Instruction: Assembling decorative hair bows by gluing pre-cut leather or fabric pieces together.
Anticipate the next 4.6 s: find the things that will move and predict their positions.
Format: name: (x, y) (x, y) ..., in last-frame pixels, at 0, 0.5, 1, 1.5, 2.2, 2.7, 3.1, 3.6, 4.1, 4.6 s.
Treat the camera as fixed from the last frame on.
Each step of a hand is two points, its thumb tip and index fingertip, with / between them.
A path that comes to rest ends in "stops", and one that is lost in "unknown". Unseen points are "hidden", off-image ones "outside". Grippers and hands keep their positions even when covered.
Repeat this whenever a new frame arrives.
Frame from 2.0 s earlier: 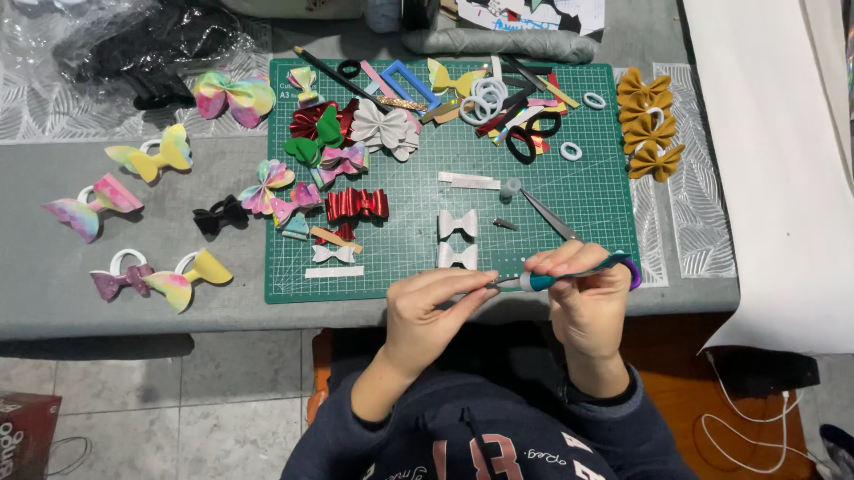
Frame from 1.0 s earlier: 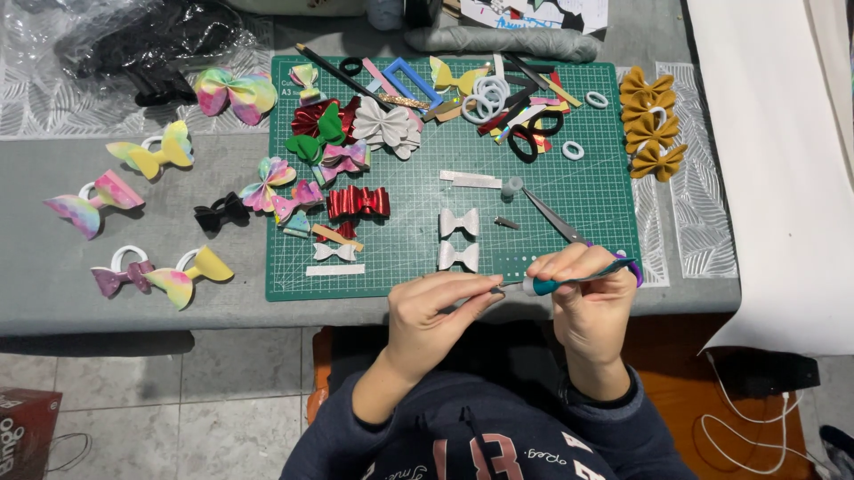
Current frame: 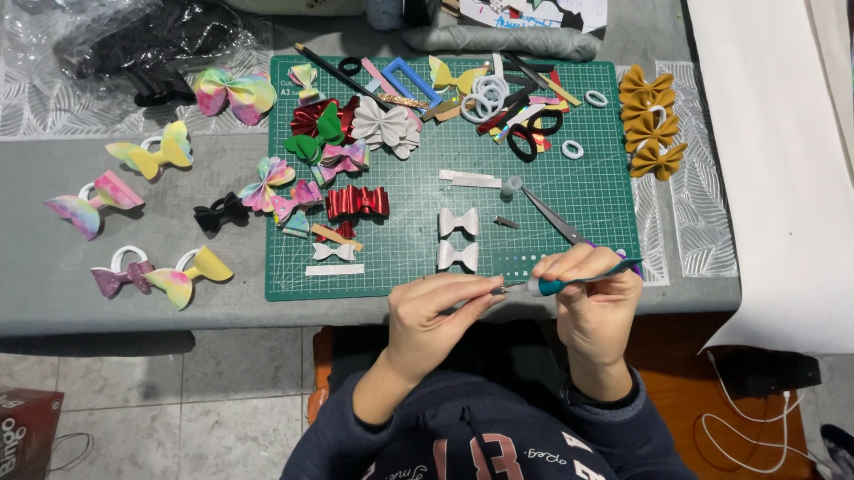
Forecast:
teal glue tube: (574, 280) (581, 278) (585, 278) (590, 189) (587, 197) stops
metal alligator hair clip: (502, 288) (503, 289) (505, 289) (481, 282) (496, 284) (500, 283) (519, 266) (496, 257) (462, 253) (460, 254)
left hand: (492, 295)/(494, 278) (492, 294)/(495, 279) (494, 296)/(494, 281) (468, 288)/(467, 274) (480, 290)/(480, 277) (480, 291)/(479, 278) (458, 273)/(449, 261) (447, 275)/(437, 249) (450, 274)/(443, 238) (449, 272)/(447, 251)
right hand: (569, 293)/(567, 279) (576, 292)/(574, 278) (579, 289)/(580, 278) (602, 209)/(610, 190) (487, 294)/(492, 277) (491, 293)/(495, 278) (512, 271)/(516, 259) (493, 258)/(500, 239) (476, 264)/(474, 251) (476, 269)/(469, 253)

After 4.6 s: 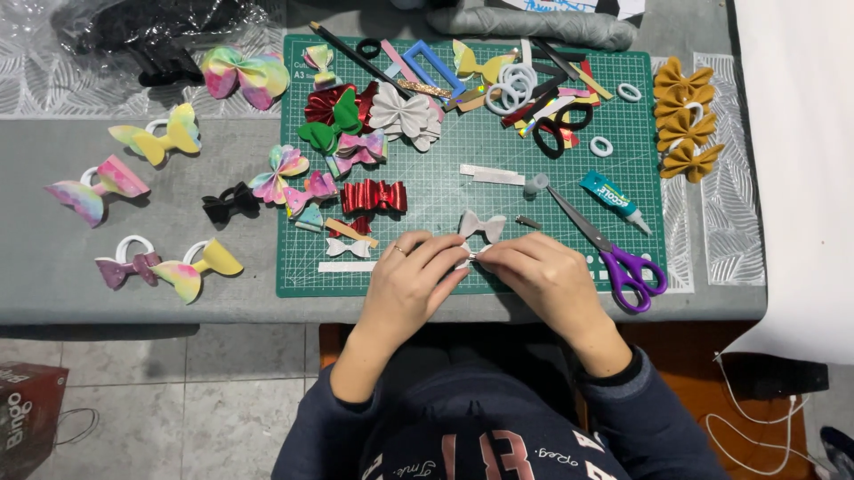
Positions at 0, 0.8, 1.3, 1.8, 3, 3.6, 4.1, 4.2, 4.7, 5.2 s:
left hand: (463, 273)/(461, 251) (462, 284)/(464, 252) (464, 291)/(467, 254) (467, 303)/(470, 252) stops
right hand: (491, 270)/(485, 254) (485, 265)/(489, 242) (485, 263)/(492, 244) (487, 261)/(497, 252) (491, 291)/(495, 258) (492, 300)/(493, 257) stops

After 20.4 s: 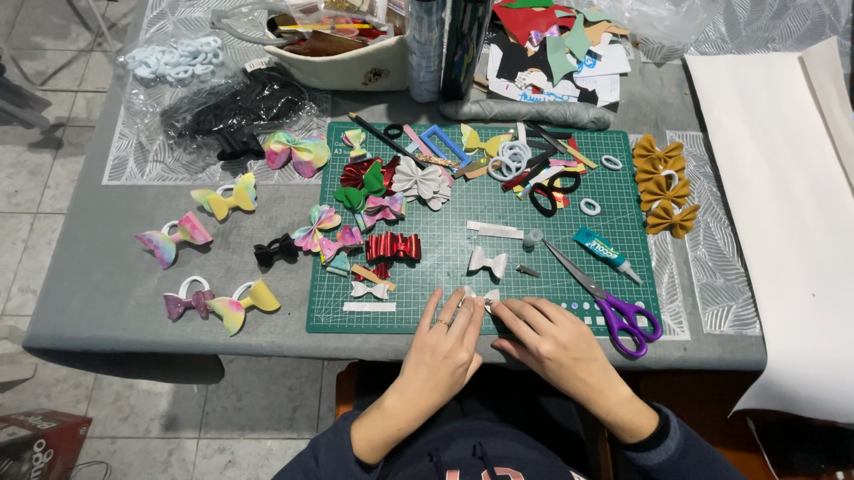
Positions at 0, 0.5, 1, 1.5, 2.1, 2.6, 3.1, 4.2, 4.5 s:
right hand: (499, 345)/(496, 306) (499, 345)/(495, 306) (499, 345)/(495, 306) (499, 345)/(495, 306) (498, 345)/(494, 306) (498, 346)/(494, 306) (499, 346)/(494, 306) (505, 345)/(501, 309) (523, 336)/(524, 313)

